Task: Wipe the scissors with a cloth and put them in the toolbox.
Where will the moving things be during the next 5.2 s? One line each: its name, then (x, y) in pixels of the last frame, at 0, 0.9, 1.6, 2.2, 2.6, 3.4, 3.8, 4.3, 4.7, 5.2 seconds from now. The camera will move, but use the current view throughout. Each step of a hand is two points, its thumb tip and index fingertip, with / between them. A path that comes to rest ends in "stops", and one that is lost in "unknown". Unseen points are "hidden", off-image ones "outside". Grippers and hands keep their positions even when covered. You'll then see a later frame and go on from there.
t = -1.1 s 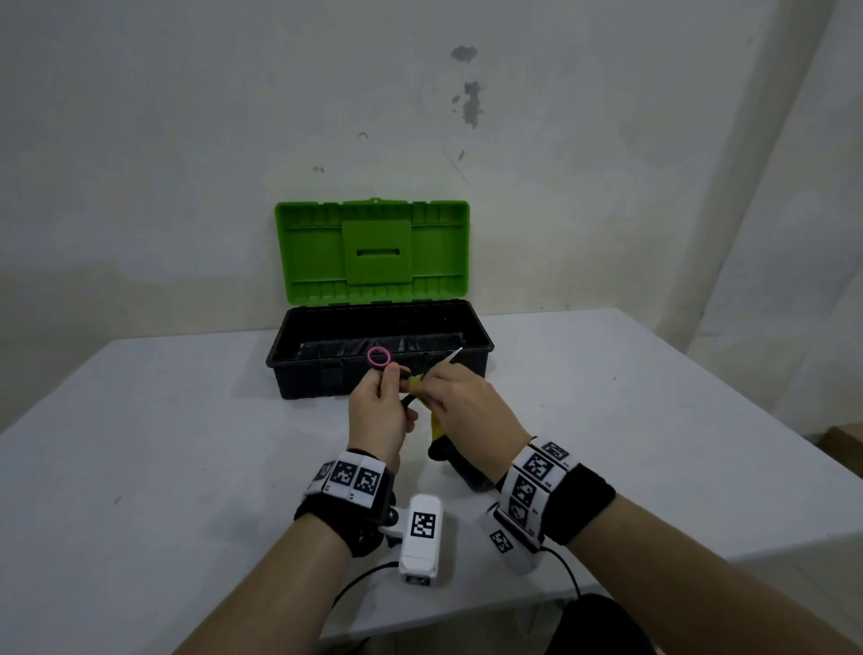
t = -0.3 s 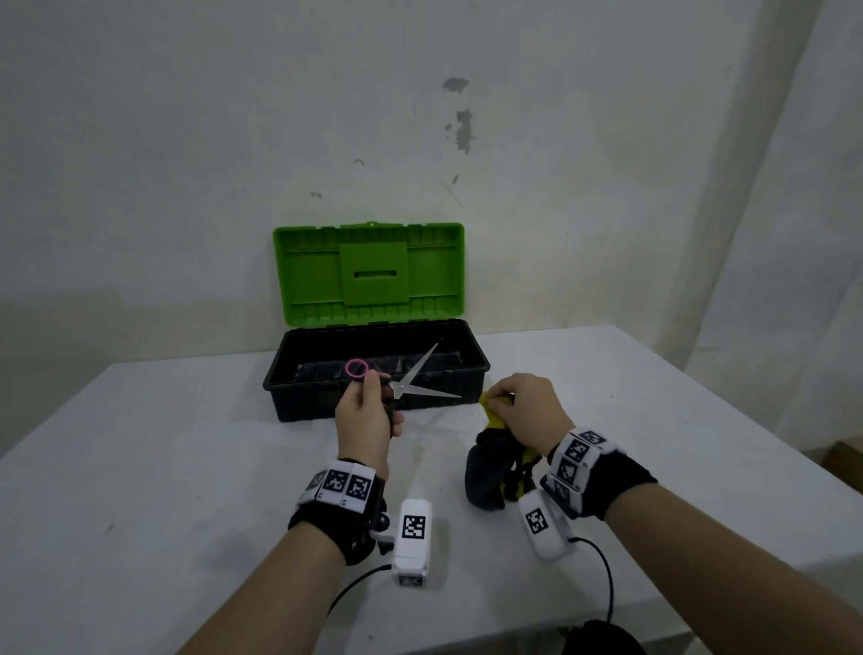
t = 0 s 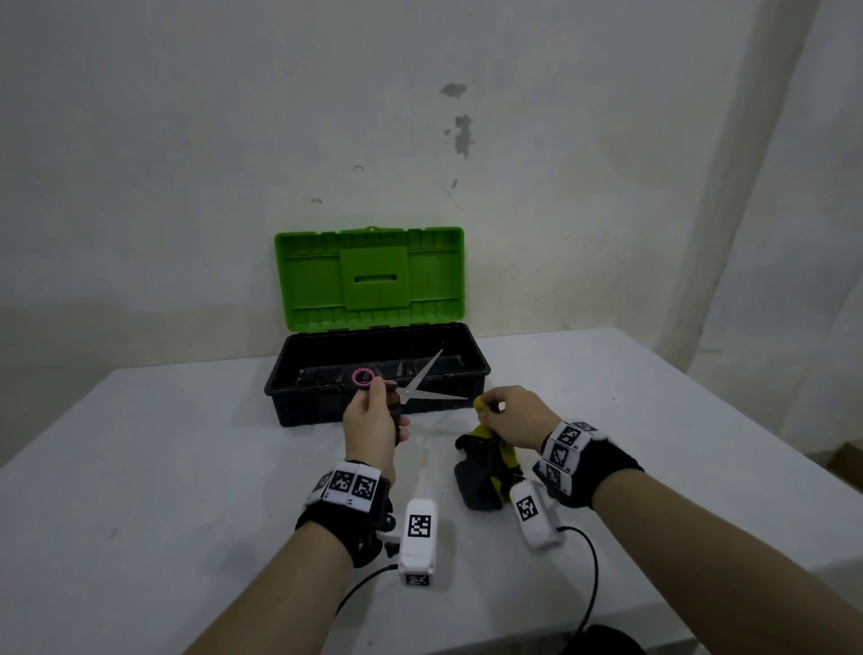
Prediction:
pink and black handled scissors: (403, 393) (432, 370) (421, 374) (388, 326) (348, 347) hidden hidden hidden hidden hidden
left hand: (378, 380)/(397, 388) (378, 373)/(388, 372) (422, 409)/(423, 413) (338, 343)/(340, 342) (265, 356)/(271, 360) (271, 364)/(285, 361) (269, 364)/(279, 365) (274, 306)/(269, 315) (281, 250)/(278, 263) (262, 270)/(270, 282)
right hand: (481, 412)/(480, 402) (443, 393)/(443, 406) (435, 390)/(446, 396) (388, 344)/(407, 364) (346, 355)/(363, 352) (295, 361)/(303, 365) (349, 335)/(368, 348) (440, 299)/(462, 307) (442, 252)/(463, 261) (461, 250)/(466, 278)

